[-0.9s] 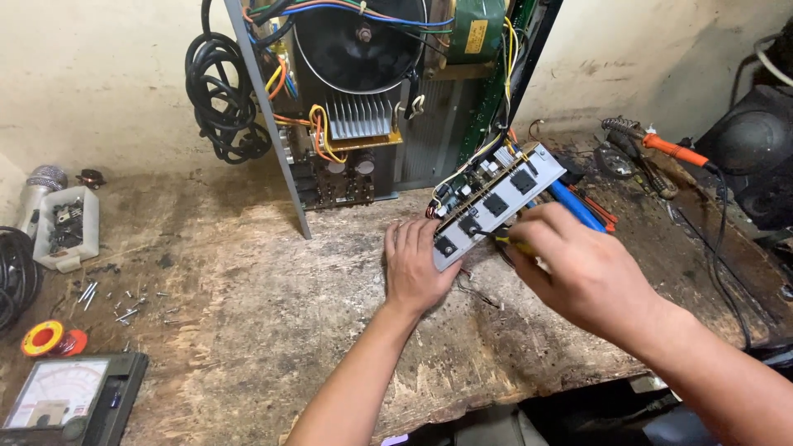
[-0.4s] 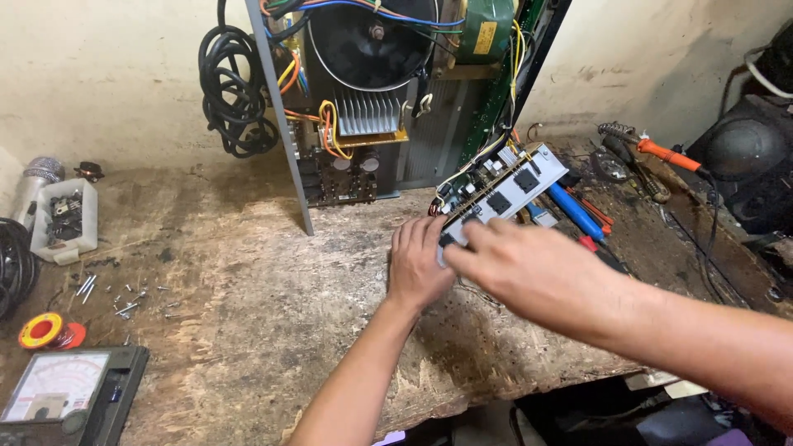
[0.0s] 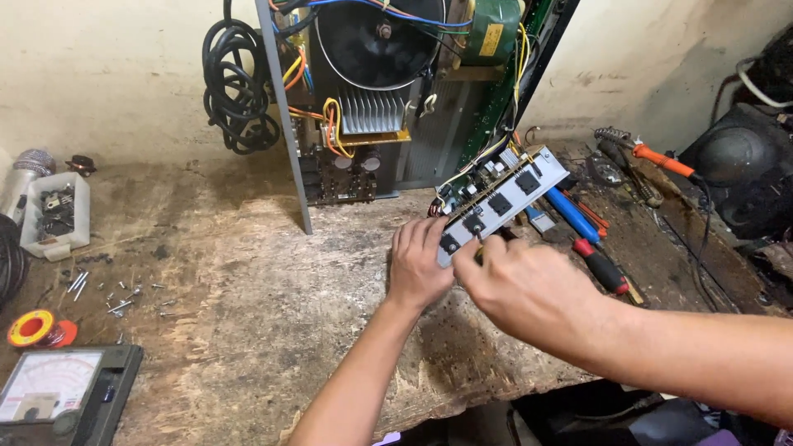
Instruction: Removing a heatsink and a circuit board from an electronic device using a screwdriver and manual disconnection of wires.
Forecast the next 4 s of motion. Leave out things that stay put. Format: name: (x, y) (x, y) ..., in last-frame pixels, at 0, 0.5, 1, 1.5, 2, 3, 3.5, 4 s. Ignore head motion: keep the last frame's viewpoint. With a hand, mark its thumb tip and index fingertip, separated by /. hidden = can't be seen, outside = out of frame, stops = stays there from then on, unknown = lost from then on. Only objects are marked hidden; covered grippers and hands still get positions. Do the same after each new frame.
left hand: (455, 253)/(443, 219) (463, 254)/(445, 217) (462, 252)/(449, 223) (453, 250)/(447, 219) (456, 255)/(447, 218) (452, 241)/(439, 219) (478, 243)/(476, 215) (506, 247)/(492, 223)
right hand: (490, 267)/(479, 254) (489, 284)/(486, 279) (478, 269)/(472, 255) (492, 260)/(485, 247) (465, 286)/(456, 260) (465, 310)/(458, 257) (471, 306)/(483, 277) (484, 294)/(486, 266)

